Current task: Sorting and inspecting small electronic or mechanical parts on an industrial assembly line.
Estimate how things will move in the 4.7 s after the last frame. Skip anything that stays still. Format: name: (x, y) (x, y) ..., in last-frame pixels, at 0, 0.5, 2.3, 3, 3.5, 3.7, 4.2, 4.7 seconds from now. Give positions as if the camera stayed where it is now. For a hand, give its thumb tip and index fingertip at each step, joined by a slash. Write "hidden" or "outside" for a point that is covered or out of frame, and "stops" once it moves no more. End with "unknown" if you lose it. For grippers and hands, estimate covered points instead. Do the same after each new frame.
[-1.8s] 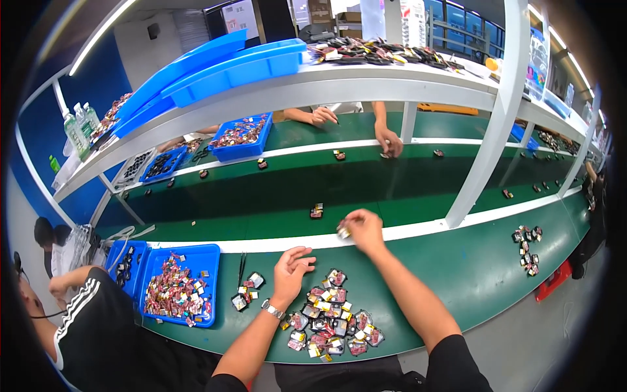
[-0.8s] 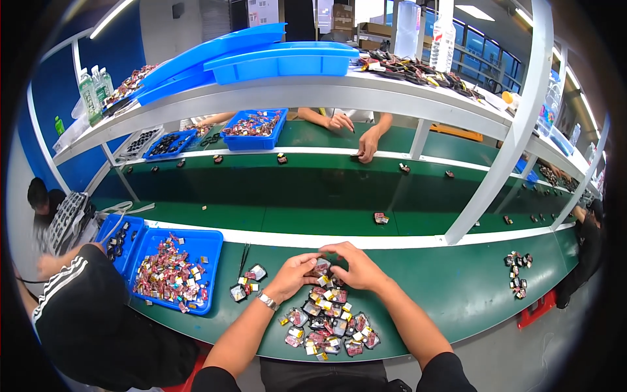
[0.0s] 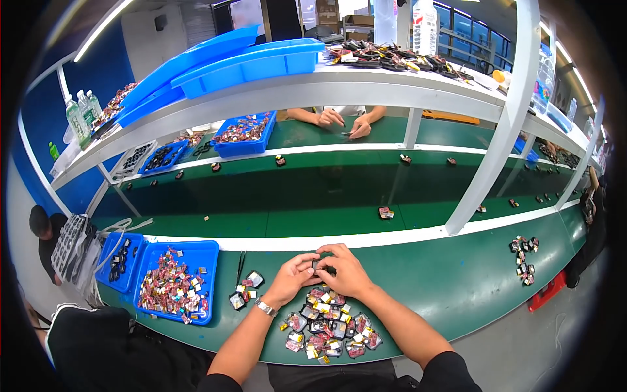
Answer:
black module with red circuit board: (319, 266) (320, 266) (317, 265) (316, 266) (319, 267) (318, 268) (336, 223) (391, 207)
left hand: (312, 269)/(318, 257) (311, 266)/(316, 258) (308, 264)/(312, 254) (309, 262)/(313, 254) (308, 261)/(311, 255) (311, 263)/(313, 257) (299, 257)/(298, 246) (307, 261)/(310, 255)
right hand: (322, 272)/(322, 268) (319, 272)/(318, 268) (317, 266)/(315, 260) (317, 267)/(316, 261) (316, 265)/(318, 258) (319, 262)/(320, 255) (340, 215)/(343, 212) (344, 269)/(347, 266)

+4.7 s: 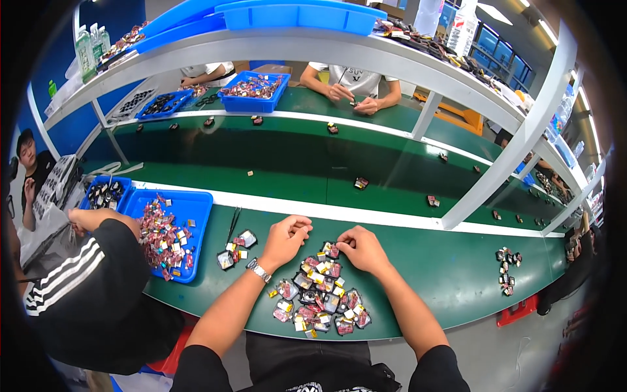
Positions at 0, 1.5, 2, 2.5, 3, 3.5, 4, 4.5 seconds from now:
black module with red circuit board: (331, 251) (321, 236) (322, 237) (319, 235) stops
left hand: (304, 229)/(307, 223) (315, 243)/(321, 228) (312, 238)/(318, 228) (310, 237)/(316, 228) (310, 238)/(315, 229) (304, 232)/(309, 226) stops
right hand: (339, 243)/(342, 240) (326, 243)/(323, 238) (321, 244)/(320, 240) (318, 244)/(315, 236) (316, 243)/(312, 236) (314, 242)/(311, 235) (318, 237)/(317, 229) (317, 237)/(316, 230)

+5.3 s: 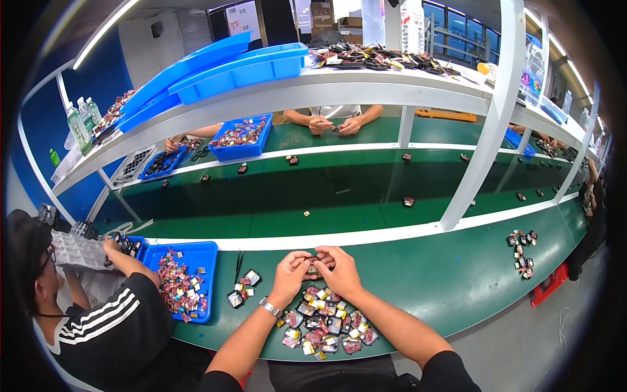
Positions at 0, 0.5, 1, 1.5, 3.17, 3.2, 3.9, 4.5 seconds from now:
black module with red circuit board: (313, 265) (312, 262) (340, 211) (410, 202) stops
black module with red circuit board: hidden hidden (332, 293) (328, 285) (318, 268) stops
left hand: (308, 261)/(310, 255) (309, 265)/(309, 253) (302, 261)/(305, 254) (317, 269)/(322, 264) (312, 265)/(317, 256) stops
right hand: (317, 263)/(317, 253) (319, 259)/(318, 252) (351, 225)/(354, 220) (336, 282)/(334, 275) (324, 268)/(320, 262) (323, 268)/(320, 262) (322, 270)/(321, 267) (321, 273)/(320, 270)

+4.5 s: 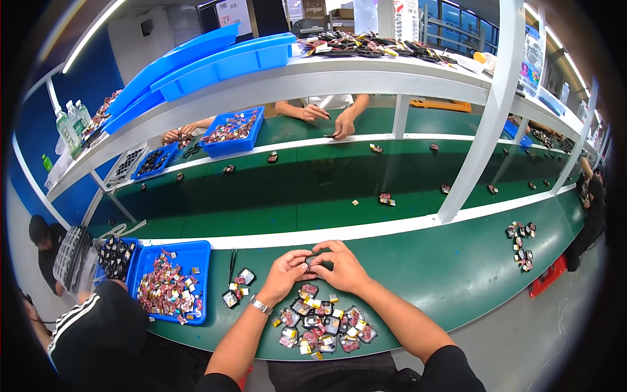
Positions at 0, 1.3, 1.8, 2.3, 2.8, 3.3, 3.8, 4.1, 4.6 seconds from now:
black module with red circuit board: (312, 262) (310, 260) (308, 260) (307, 262) (311, 263) (307, 261) (309, 261) (313, 262) (338, 207)
left hand: (306, 265)/(311, 254) (303, 262)/(307, 254) (301, 261)/(306, 251) (304, 262)/(309, 252) (305, 260)/(308, 252) (307, 264)/(308, 251) (308, 265)/(310, 253) (306, 265)/(308, 253) (298, 256)/(301, 247)
right hand: (317, 270)/(315, 266) (312, 268)/(308, 262) (315, 266)/(313, 260) (314, 265)/(313, 259) (314, 261)/(314, 255) (314, 263)/(314, 258) (314, 267)/(314, 259) (313, 261)/(314, 255) (338, 199)/(342, 196)

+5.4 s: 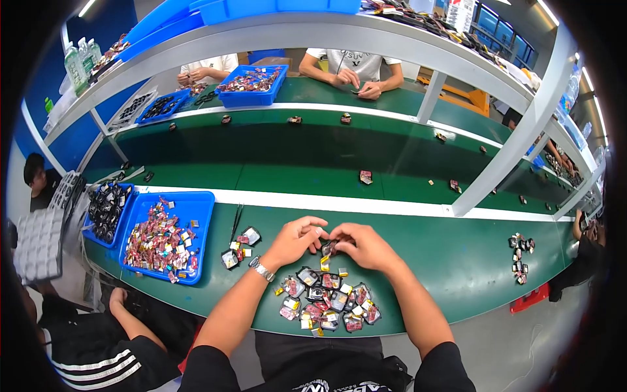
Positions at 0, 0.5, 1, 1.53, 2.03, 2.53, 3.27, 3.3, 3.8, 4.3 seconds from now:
black module with red circuit board: (329, 249) (326, 231) (326, 235) (326, 234) (327, 233) (327, 234) stops
right hand: (337, 245)/(336, 238) (333, 239)/(329, 229) (332, 242)/(335, 236) (331, 243)/(332, 236) (331, 240)/(330, 236) (328, 242)/(327, 237) (326, 241)/(323, 233) (325, 241)/(322, 233) (325, 238)/(321, 230) (328, 236)/(327, 229)

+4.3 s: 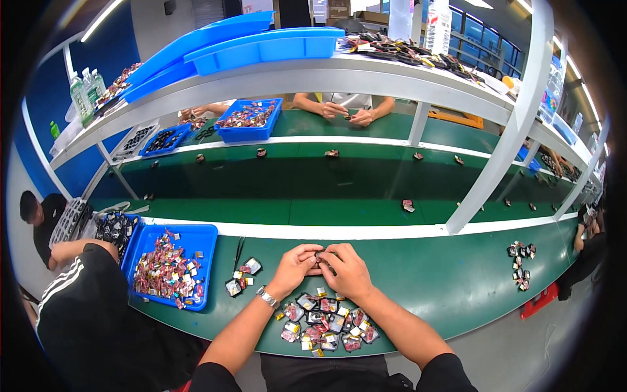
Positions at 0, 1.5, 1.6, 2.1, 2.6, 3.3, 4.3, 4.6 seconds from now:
black module with red circuit board: (319, 259) (335, 233) (348, 208) (388, 204) stops
black module with red circuit board: (329, 306) (329, 306) (329, 306) (329, 306) (326, 269) (323, 255) stops
left hand: (315, 258)/(321, 249) (303, 252)/(304, 239) (304, 248)/(306, 240) (310, 252)/(315, 249) (321, 259)/(326, 250) (318, 257)/(323, 244) (320, 261)/(324, 249) (320, 264)/(325, 250)
right hand: (325, 263)/(324, 257) (336, 224)/(339, 219) (349, 202)/(354, 199) (341, 282)/(340, 272) (331, 270)/(333, 264) (332, 260)/(327, 250) (331, 264)/(329, 259) (330, 263)/(328, 258)

